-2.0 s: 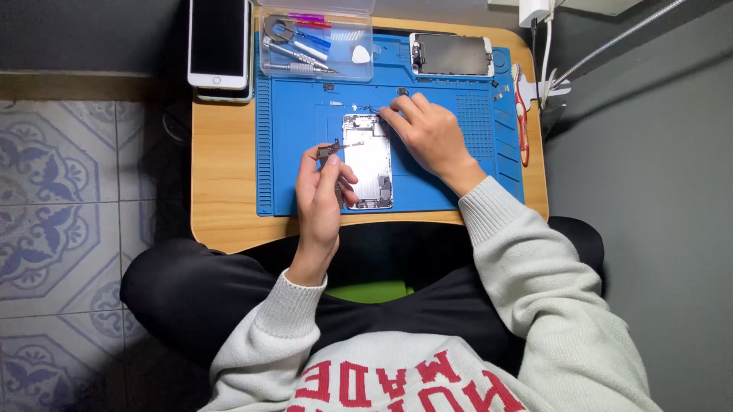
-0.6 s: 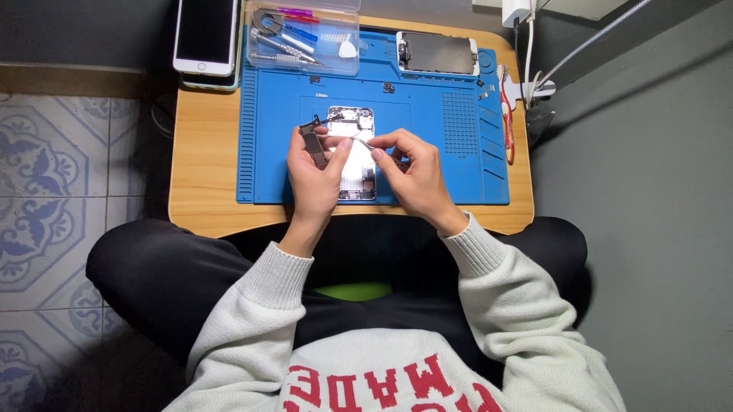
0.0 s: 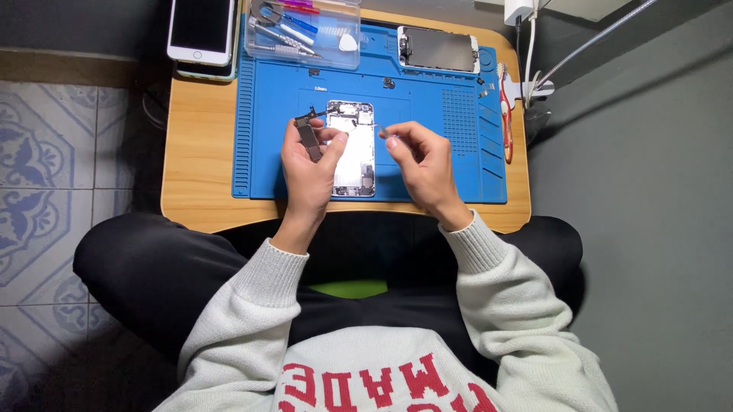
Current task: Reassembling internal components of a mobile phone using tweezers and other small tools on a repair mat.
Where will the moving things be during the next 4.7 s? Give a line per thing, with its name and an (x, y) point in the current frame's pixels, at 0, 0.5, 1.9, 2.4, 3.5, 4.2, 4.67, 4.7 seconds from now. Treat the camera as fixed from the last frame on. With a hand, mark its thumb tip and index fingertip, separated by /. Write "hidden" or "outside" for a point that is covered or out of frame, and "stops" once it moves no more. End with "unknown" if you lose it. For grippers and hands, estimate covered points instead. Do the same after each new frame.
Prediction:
narrow dark logic board: (308, 135) (335, 146) (345, 151) stops
curved metal tweezers: (408, 147) (417, 138) (399, 148) (399, 148) (395, 148) stops
small black flex cable: (383, 133) (386, 140) (374, 147) stops
left hand: (345, 134)/(324, 124) (370, 144)/(357, 128) (355, 148)/(366, 151) (360, 149)/(368, 153) stops
right hand: (389, 138)/(379, 136) (387, 140)/(389, 144) (379, 148)/(379, 151) stops

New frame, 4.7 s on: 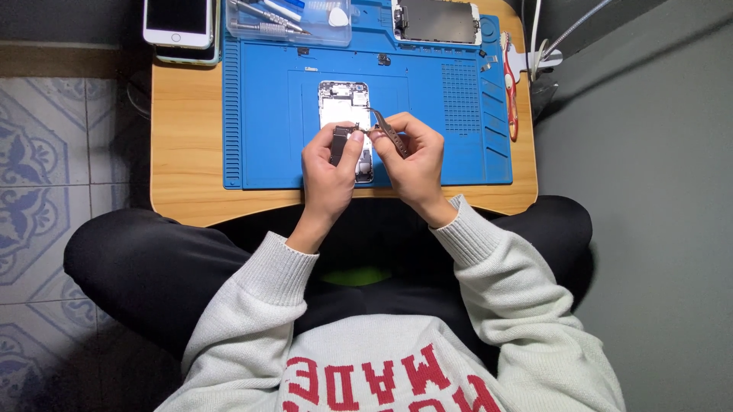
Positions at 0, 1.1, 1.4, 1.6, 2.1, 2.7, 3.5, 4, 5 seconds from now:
narrow dark logic board: (339, 141) (334, 137) (330, 138) (327, 135) (326, 116) (359, 89) (367, 103) (363, 113) (362, 117)
curved metal tweezers: (389, 133) (480, 64) (478, 73) (472, 75) (469, 91) stops
left hand: (358, 132)/(362, 133) (356, 130)/(363, 135) (352, 127)/(358, 138) (346, 127)/(355, 138) (338, 129)/(336, 117) (324, 108)/(328, 98) (337, 92)/(336, 86) stops
right hand: (373, 132)/(374, 138) (482, 68)/(481, 67) (481, 78)/(487, 76) (475, 78)/(482, 75) (383, 112)/(374, 124) (379, 68)/(381, 75) (373, 81)/(373, 77) (369, 93)/(368, 84) (364, 94)/(367, 89)

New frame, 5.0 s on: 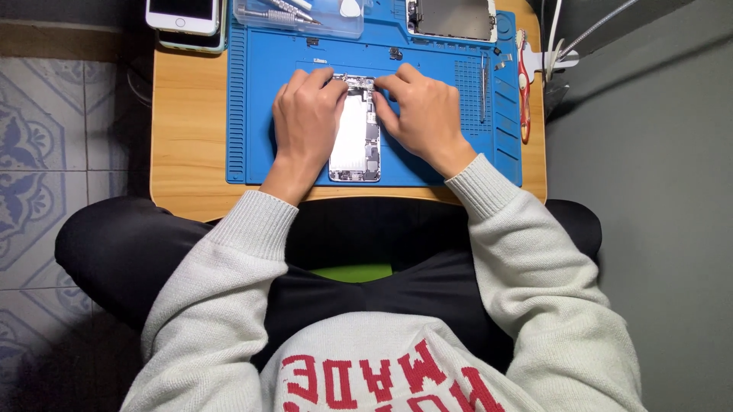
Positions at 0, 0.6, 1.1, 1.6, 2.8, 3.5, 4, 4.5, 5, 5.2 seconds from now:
narrow dark logic board: (372, 116) (374, 117) (364, 139) stops
left hand: (344, 89)/(343, 87) (343, 86)/(342, 86) (344, 86)/(339, 84) (342, 90)/(341, 72) (338, 93)/(335, 82) (339, 94)/(333, 94) stops
right hand: (374, 91)/(377, 85) (371, 92)/(376, 87) (361, 102)/(369, 91) (361, 105)/(369, 92) (359, 102)/(361, 89) (350, 96)/(347, 86) (349, 91)/(348, 84) (350, 91)/(347, 86) (357, 90)/(360, 95) (355, 90)/(360, 97)

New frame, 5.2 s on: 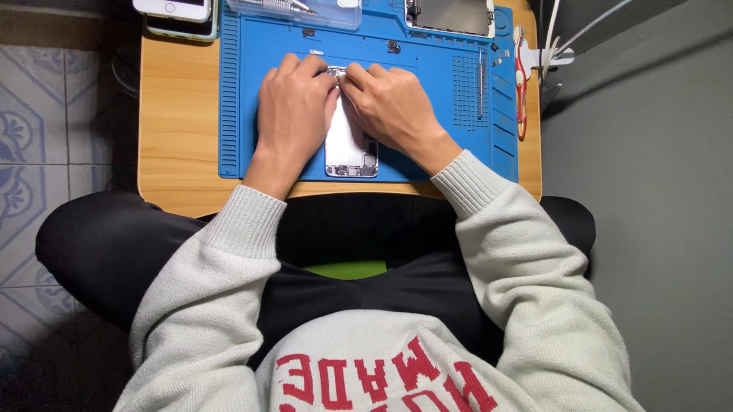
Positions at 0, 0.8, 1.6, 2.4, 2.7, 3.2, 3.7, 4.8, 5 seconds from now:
open silver phone housing: (349, 125) (349, 125) (349, 125) (349, 125) (349, 125) (349, 125) (355, 129) (314, 130) (303, 130)
narrow dark logic board: (370, 141) (370, 141) (370, 141) (370, 141) (370, 141) (370, 141) hidden (337, 117) (324, 119)
curved metal tweezers: (480, 87) (480, 87) (480, 87) (480, 87) (480, 87) (480, 87) (482, 82) (501, 80) (500, 67)
left hand: (336, 87)/(329, 85) (333, 86)/(328, 84) (335, 89)/(329, 77) (336, 89)/(331, 79) (336, 89)/(332, 77) (336, 91)/(331, 78) (364, 131)/(380, 125) (313, 105)/(320, 102) (298, 113)/(304, 100)
right hand: (352, 84)/(357, 91) (345, 82)/(345, 78) (350, 83)/(342, 77) (355, 84)/(347, 76) (353, 85)/(342, 73) (375, 74)/(361, 68) (481, 72)/(491, 72) (506, 53)/(496, 41) (523, 41)/(509, 34)

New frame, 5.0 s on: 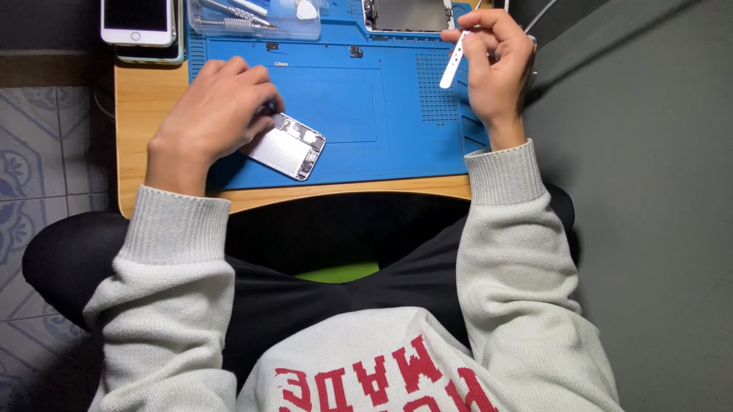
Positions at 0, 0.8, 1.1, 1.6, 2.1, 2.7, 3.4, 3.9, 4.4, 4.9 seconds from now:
open silver phone housing: (278, 140) (319, 125) (329, 129) stops
narrow dark logic board: (284, 124) (321, 106) (337, 110) stops
curved metal tweezers: (455, 59) (444, 67) (387, 106) (373, 112) stops
left hand: (271, 123)/(277, 110) (316, 108)/(323, 96) (326, 113)/(327, 98) (351, 153)/(334, 120) (357, 161)/(343, 121) (357, 162)/(341, 120) stops
right hand: (473, 33)/(459, 27) (424, 68)/(424, 71) (367, 109)/(370, 108) (359, 111)/(360, 115) stops

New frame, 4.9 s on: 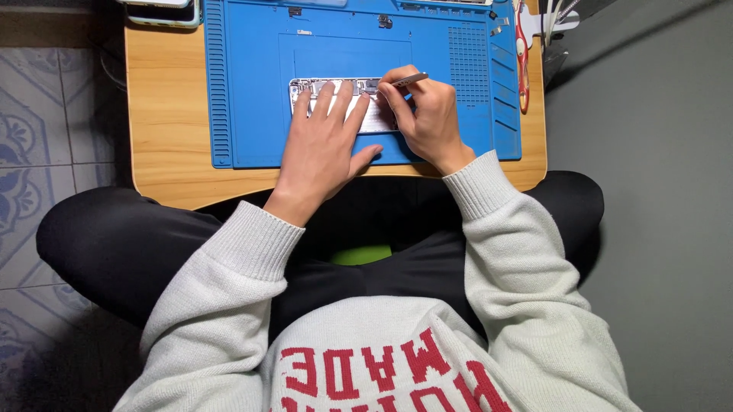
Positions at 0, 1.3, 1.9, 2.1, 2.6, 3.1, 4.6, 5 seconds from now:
curved metal tweezers: (402, 82) (399, 78) (404, 74) (401, 75) (457, 57) (455, 82) (449, 65) (433, 81)
left hand: (381, 146)/(363, 94) (381, 146)/(363, 93) (380, 147)/(363, 95) (382, 147)/(364, 95) (359, 117)/(354, 91) (352, 103)/(349, 85) (369, 119)/(357, 72) (375, 106)/(371, 103)
right hand: (384, 83)/(382, 85) (381, 82)/(382, 86) (384, 76)/(383, 86) (381, 79)/(381, 85) (436, 54)/(430, 66) (436, 80)/(435, 94) (421, 67)/(417, 74) (407, 85)/(404, 91)

